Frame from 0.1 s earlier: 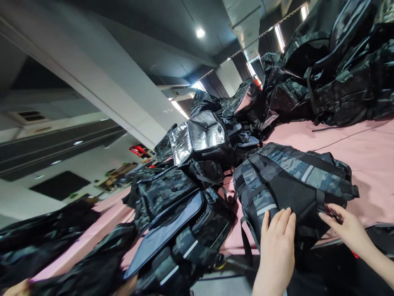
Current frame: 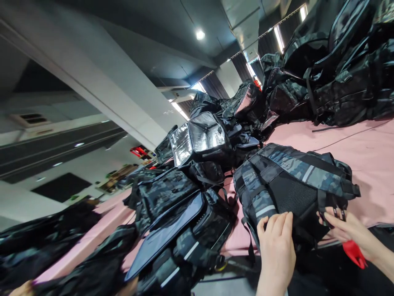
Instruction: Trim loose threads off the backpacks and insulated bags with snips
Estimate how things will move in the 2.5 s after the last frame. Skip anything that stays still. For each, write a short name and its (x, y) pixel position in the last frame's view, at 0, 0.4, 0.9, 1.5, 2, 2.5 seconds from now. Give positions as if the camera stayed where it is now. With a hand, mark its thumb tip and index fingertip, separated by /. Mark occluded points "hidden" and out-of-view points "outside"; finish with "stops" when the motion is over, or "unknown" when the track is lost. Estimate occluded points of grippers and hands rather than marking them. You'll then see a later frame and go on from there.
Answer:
red-handled thread snips: (342, 224) (343, 227) (326, 222) (325, 219) (328, 214) (324, 215)
left hand: (280, 233)/(293, 214) (283, 231)/(280, 231) (301, 242)/(301, 237) (298, 239)/(303, 236) (298, 234)/(303, 236) (297, 235)/(302, 238)
right hand: (325, 215)/(320, 214) (331, 224)/(321, 221) (309, 219)/(318, 224) (310, 216)/(318, 226) (309, 219)/(321, 225) (306, 219)/(315, 224)

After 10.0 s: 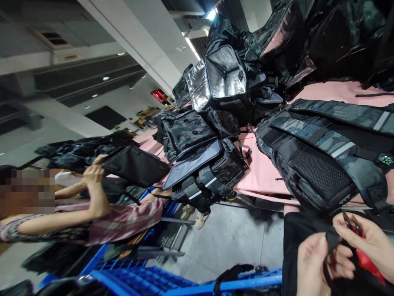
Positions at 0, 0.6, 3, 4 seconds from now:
camouflage backpack: (329, 154) (328, 154) (307, 160) (310, 161)
red-handled thread snips: (356, 229) (344, 234) (381, 186) (370, 210)
left hand: (326, 241)/(338, 243) (316, 235)/(317, 237) (332, 171)/(336, 166) (352, 174)/(349, 179)
right hand: (335, 228)/(338, 236) (339, 238)/(332, 224) (365, 177)/(367, 177) (361, 204)/(355, 201)

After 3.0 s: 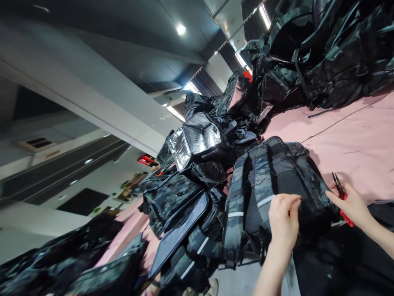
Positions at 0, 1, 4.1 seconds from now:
red-handled thread snips: (342, 196) (342, 223) (345, 250)
left hand: (293, 199)/(296, 194) (314, 194)/(314, 199) (312, 279)/(326, 289)
right hand: (326, 192)/(331, 189) (331, 220)/(330, 217) (332, 254)/(323, 241)

